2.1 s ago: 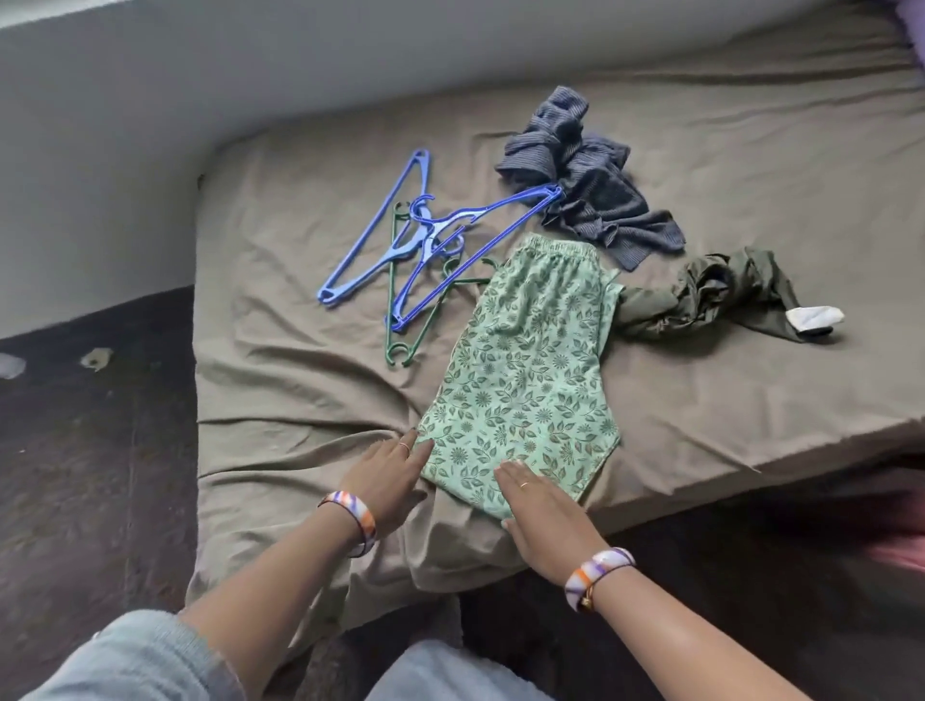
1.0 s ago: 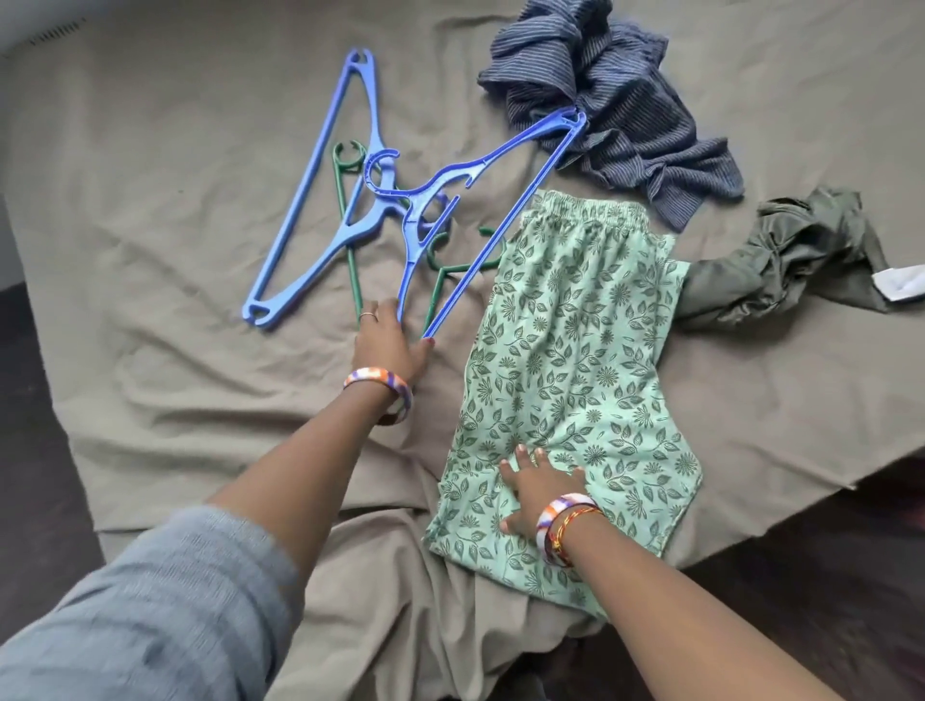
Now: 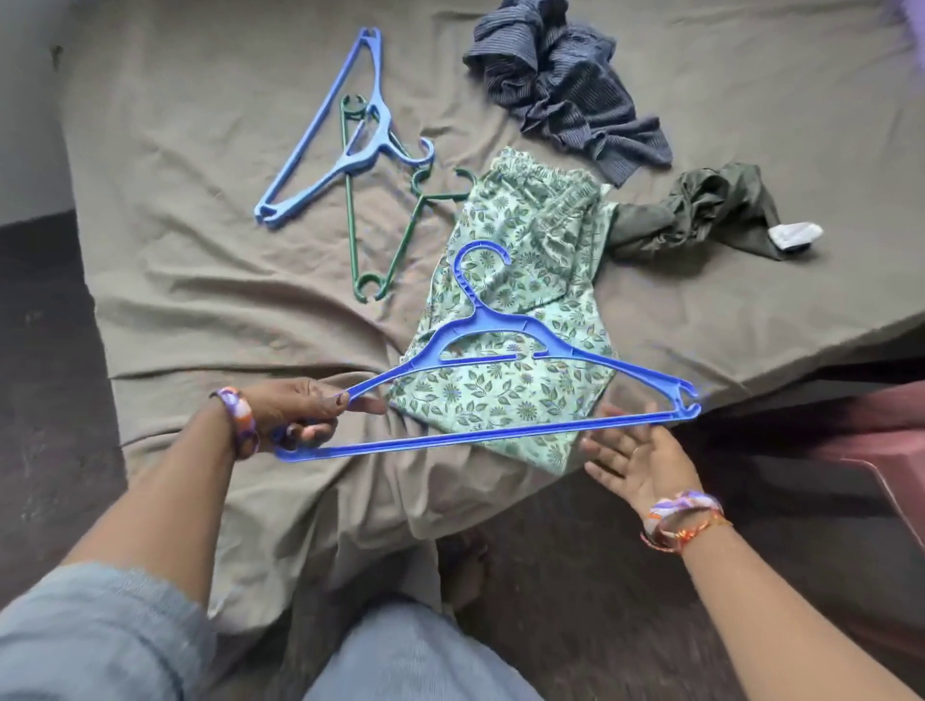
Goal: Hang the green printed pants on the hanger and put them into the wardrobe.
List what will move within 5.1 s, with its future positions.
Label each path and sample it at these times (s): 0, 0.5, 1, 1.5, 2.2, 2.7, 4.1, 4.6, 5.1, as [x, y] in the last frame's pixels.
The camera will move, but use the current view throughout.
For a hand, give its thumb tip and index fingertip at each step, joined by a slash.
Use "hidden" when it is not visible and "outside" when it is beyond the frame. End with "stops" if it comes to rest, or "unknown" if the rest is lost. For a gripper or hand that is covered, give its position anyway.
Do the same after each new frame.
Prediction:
green leaf-print pants: [517, 304] [517, 304] [524, 320] [499, 315] [531, 317] [533, 309] [659, 103] outside hidden
dark blue plastic hanger: [488, 369] [475, 389] [484, 390] [467, 387] [454, 404] [458, 395] outside hidden hidden
left hand: [352, 411]/[386, 416] [354, 389]/[382, 385] [597, 241]/[593, 237] [495, 167]/[476, 155] [461, 341]/[471, 332] [461, 329]/[469, 322] unknown
right hand: [643, 406]/[602, 409] [619, 455]/[616, 448] [600, 463]/[575, 452] [593, 459]/[568, 439] [582, 476]/[594, 472] [494, 431]/[477, 427] [635, 354]/[678, 323] unknown

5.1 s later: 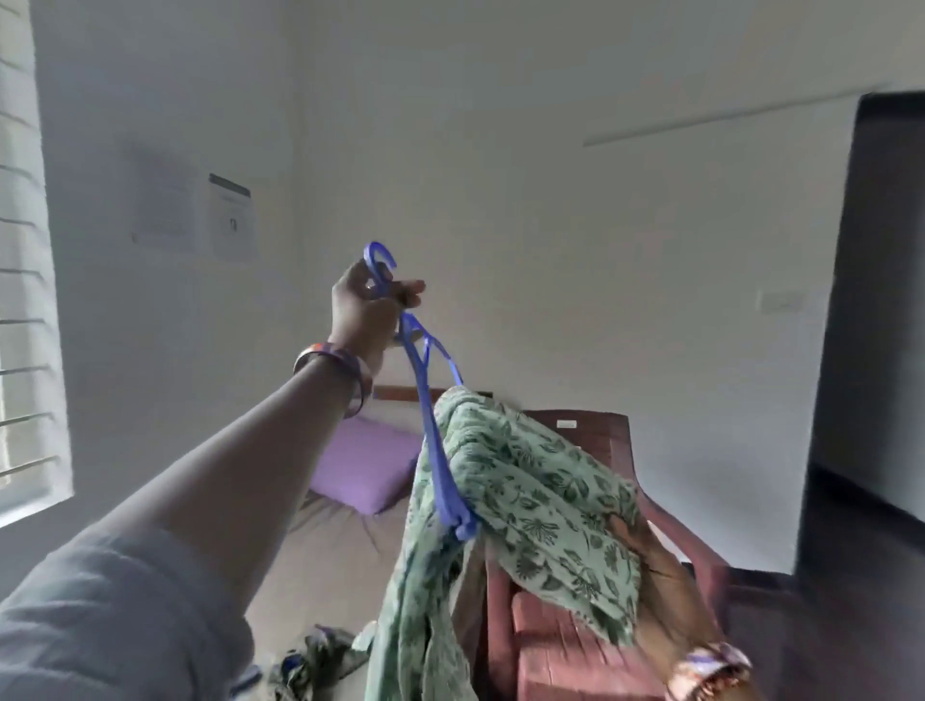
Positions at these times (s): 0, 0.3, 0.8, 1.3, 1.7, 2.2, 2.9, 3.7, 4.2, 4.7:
green leaf-print pants: [506, 513] [502, 556] [429, 553] [435, 491] [427, 462] [503, 477] [768, 529] hidden hidden hidden
dark blue plastic hanger: [431, 390] [471, 378] [432, 371] [393, 366] [413, 323] [426, 311] [795, 323] hidden hidden hidden
left hand: [401, 295]/[392, 275] [493, 298]/[492, 270] [462, 302]/[459, 284] [380, 298]/[391, 284] [446, 242]/[450, 233] [459, 222]/[466, 218] [777, 227]/[794, 214] unknown
right hand: [630, 503]/[587, 477] [580, 585]/[569, 562] [487, 428]/[518, 453] [526, 378]/[500, 383] [533, 450]/[539, 442] [588, 386]/[610, 405] [647, 476]/[664, 397] unknown

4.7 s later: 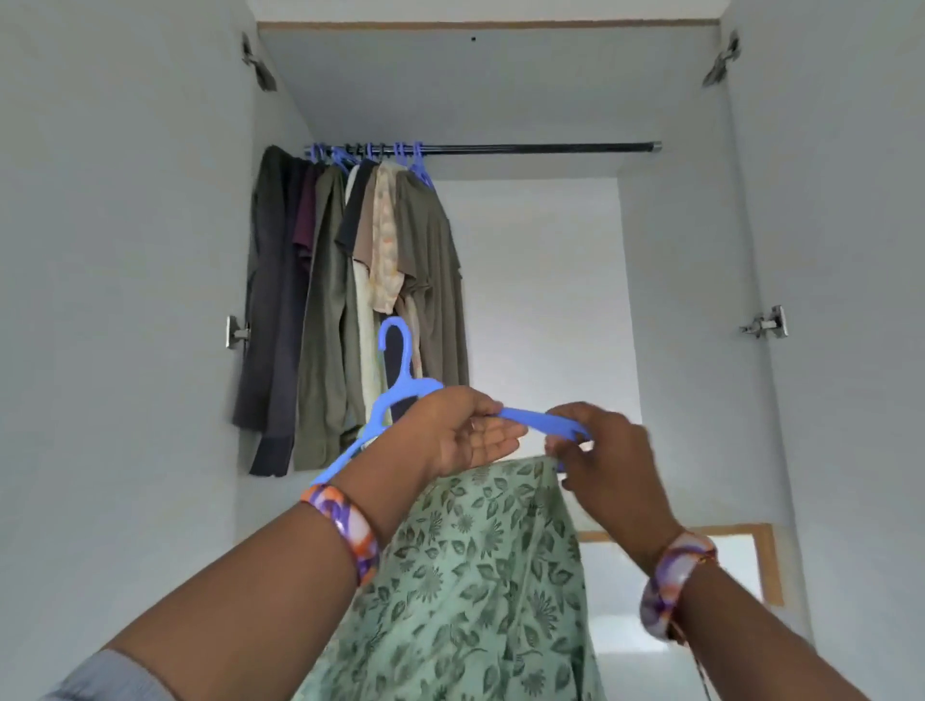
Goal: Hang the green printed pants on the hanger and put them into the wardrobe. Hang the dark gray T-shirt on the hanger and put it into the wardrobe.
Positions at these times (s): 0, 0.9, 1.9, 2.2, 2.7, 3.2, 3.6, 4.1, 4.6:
green leaf-print pants: [477, 593] [488, 238] [448, 250] [433, 256] [428, 247] hidden hidden hidden hidden
dark blue plastic hanger: [412, 412] [473, 165] [424, 188] [417, 170] [418, 201] hidden hidden hidden hidden
left hand: [501, 414]/[513, 416] [376, 200]/[360, 186] [398, 231]/[399, 214] [391, 229]/[398, 219] [349, 247]/[347, 250] [169, 370]/[187, 372] unknown
right hand: [552, 433]/[537, 425] [494, 159]/[494, 145] [428, 182]/[427, 187] [406, 185]/[403, 181] [343, 222]/[341, 225] [180, 344]/[165, 350] unknown

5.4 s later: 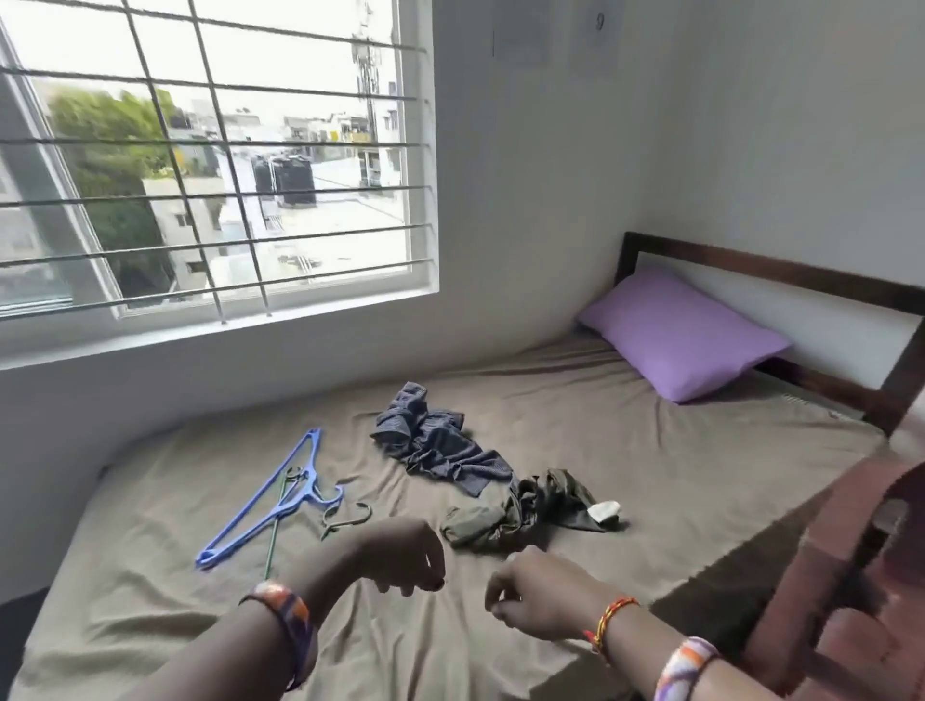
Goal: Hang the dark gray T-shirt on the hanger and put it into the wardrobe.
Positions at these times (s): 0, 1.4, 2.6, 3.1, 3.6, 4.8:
dark gray T-shirt with white lettering: [523, 509] [523, 621] [618, 592] [642, 500] [635, 418] [640, 415]
left hand: [430, 575]/[444, 586] [395, 695]/[389, 688] [571, 496]/[570, 498] unknown
right hand: [493, 598]/[479, 599] [594, 692]/[606, 687] [705, 534]/[678, 536] [577, 367]/[570, 352] [600, 262]/[598, 268] [676, 304]/[679, 309]

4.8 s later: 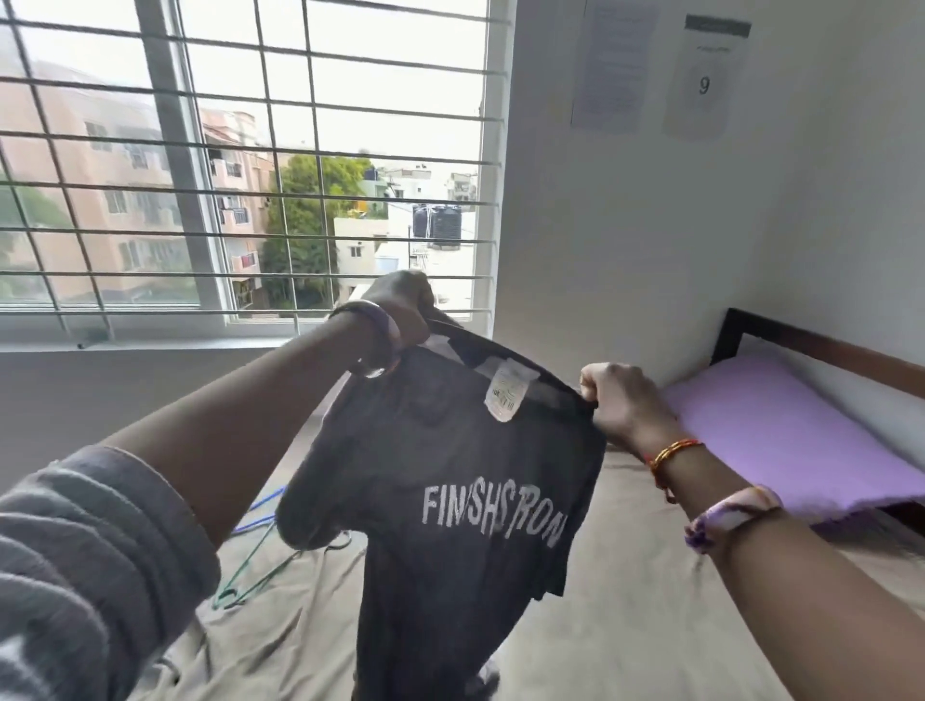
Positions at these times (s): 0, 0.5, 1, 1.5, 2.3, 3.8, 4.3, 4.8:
light blue plastic hanger: [260, 512] [260, 512] [260, 512] [260, 512] [293, 489] hidden [340, 276] [374, 308]
dark gray T-shirt with white lettering: [448, 513] [371, 488] [304, 467] [264, 565] [284, 598] hidden [322, 376] [336, 363]

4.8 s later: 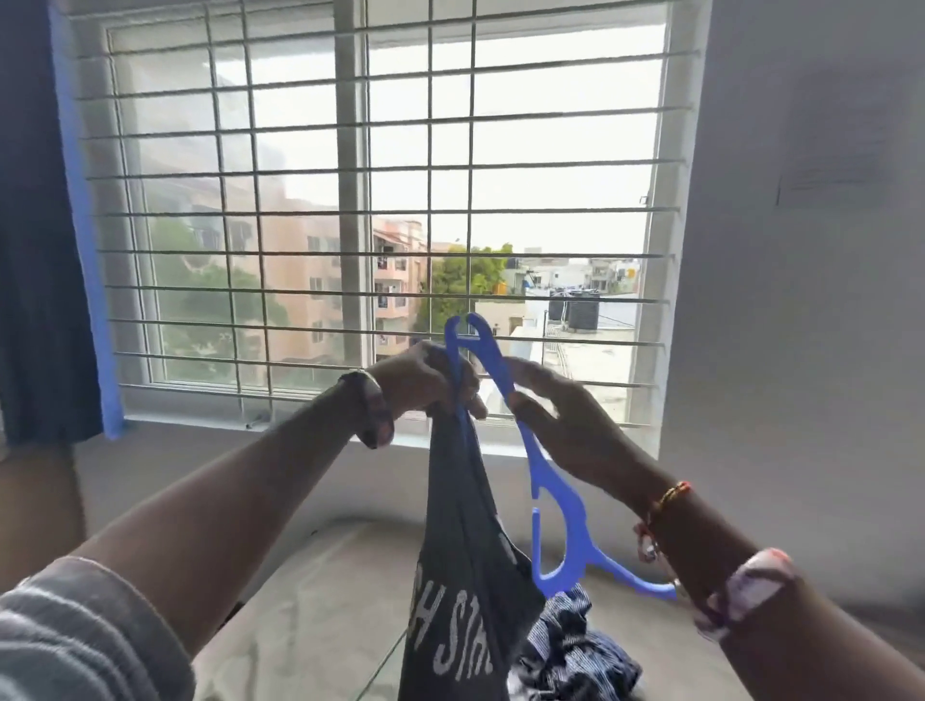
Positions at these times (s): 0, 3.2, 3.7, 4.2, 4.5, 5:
light blue plastic hanger: [528, 491] [511, 371] [536, 330] outside hidden hidden
dark gray T-shirt with white lettering: [462, 600] [493, 538] [455, 486] [579, 589] hidden hidden
right hand: [520, 398]/[503, 370] [567, 323]/[558, 344] [604, 360]/[597, 354] outside unknown

